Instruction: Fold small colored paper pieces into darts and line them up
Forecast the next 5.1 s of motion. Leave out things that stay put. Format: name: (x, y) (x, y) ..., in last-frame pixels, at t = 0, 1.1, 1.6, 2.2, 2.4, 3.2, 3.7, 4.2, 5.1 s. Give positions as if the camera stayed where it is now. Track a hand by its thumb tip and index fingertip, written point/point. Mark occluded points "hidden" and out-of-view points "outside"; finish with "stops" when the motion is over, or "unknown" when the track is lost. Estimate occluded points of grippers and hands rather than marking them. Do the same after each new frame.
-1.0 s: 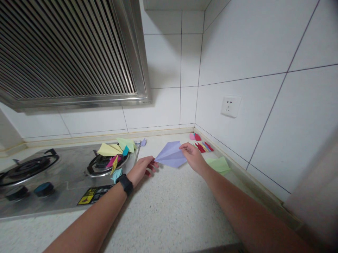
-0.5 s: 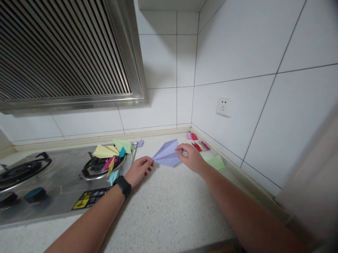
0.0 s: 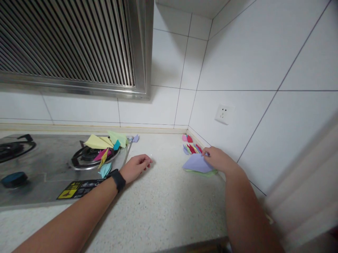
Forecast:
large purple paper dart: (198, 164) (196, 170) (194, 170) (194, 170) (194, 169) (195, 170) (195, 169) (206, 164) (206, 164)
left hand: (151, 161)/(151, 165) (152, 166)/(154, 170) (152, 167)/(154, 172) (168, 177)/(172, 171) (187, 180)/(184, 169) (188, 180)/(186, 169) (189, 181)/(188, 168) (181, 177)/(183, 169) (107, 154)/(100, 156)
right hand: (206, 157)/(204, 157) (199, 169)/(195, 168) (197, 168)/(192, 168) (198, 168)/(193, 168) (198, 168)/(193, 167) (198, 167)/(193, 167) (199, 167)/(194, 167) (192, 159)/(190, 158) (180, 164)/(178, 167)

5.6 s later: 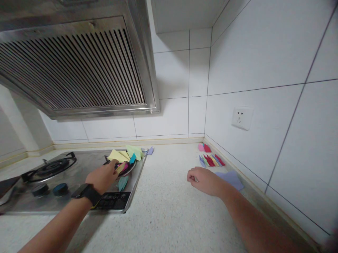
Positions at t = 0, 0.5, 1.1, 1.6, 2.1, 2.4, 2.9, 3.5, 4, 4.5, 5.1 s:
small yellow folded paper: (120, 168) (177, 171) (176, 175) (173, 174) (173, 177) (172, 178) (173, 180) (172, 184) (174, 187) (175, 187) (172, 182)
left hand: (117, 171)/(118, 165) (166, 173)/(171, 168) (167, 176)/(168, 164) (170, 176)/(172, 176) (170, 177)/(171, 180) (170, 178)/(170, 181) (171, 178)/(172, 182) (171, 179)/(172, 182) (172, 183)/(172, 186) (172, 182)/(172, 186) (171, 176)/(171, 181)
right hand: (193, 181)/(191, 184) (185, 178)/(183, 164) (178, 177)/(176, 175) (173, 173)/(172, 175) (174, 177)/(173, 178) (174, 179)/(173, 180) (174, 181)/(174, 183) (174, 180)/(174, 185) (176, 181)/(177, 188) (177, 181)/(181, 188) (173, 182)/(174, 183)

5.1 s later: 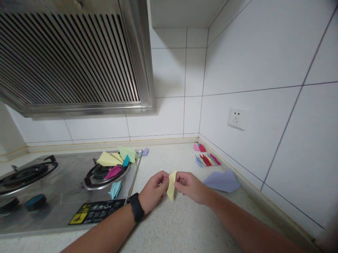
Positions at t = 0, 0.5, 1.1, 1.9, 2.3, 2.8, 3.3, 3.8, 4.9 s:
left hand: (171, 180)/(171, 184) (175, 188)/(176, 194) (171, 184)/(170, 192) (172, 186)/(171, 193) (172, 187)/(171, 193) (172, 185)/(172, 191) (175, 188)/(175, 193) (172, 185)/(170, 192) (170, 184)/(172, 187)

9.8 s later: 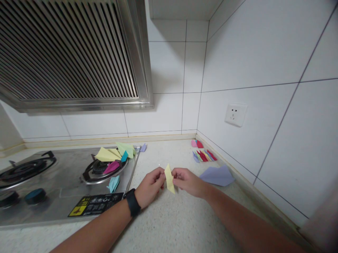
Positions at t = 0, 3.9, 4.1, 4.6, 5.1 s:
small yellow folded paper: (170, 179) (177, 163) (178, 162) (175, 165) (175, 167)
left hand: (167, 175)/(168, 180) outside (175, 164)/(173, 168) (174, 171)/(172, 170) (176, 174)/(172, 173)
right hand: (172, 182)/(172, 182) (180, 169)/(181, 170) (181, 166)/(182, 169) (178, 170)/(179, 172) (178, 172)/(179, 174)

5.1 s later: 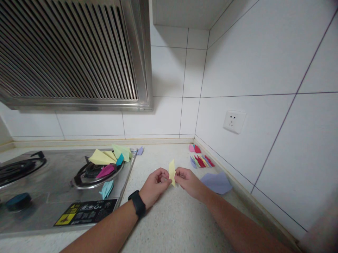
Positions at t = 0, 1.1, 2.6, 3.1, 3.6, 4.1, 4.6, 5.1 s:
small yellow folded paper: (172, 172) (167, 163) (188, 161) stops
left hand: (173, 180)/(169, 179) (164, 169)/(162, 164) (173, 183)/(173, 185) (174, 182)/(173, 184) (173, 183)/(173, 185) (174, 183)/(173, 185) (174, 183)/(173, 185) (172, 187)/(174, 188)
right hand: (175, 178)/(176, 180) (175, 181)/(168, 175) (189, 173)/(191, 169) (189, 172)/(191, 167) (190, 173)/(191, 168) (189, 174)/(191, 170) (190, 174)/(191, 170) (178, 181)/(175, 177)

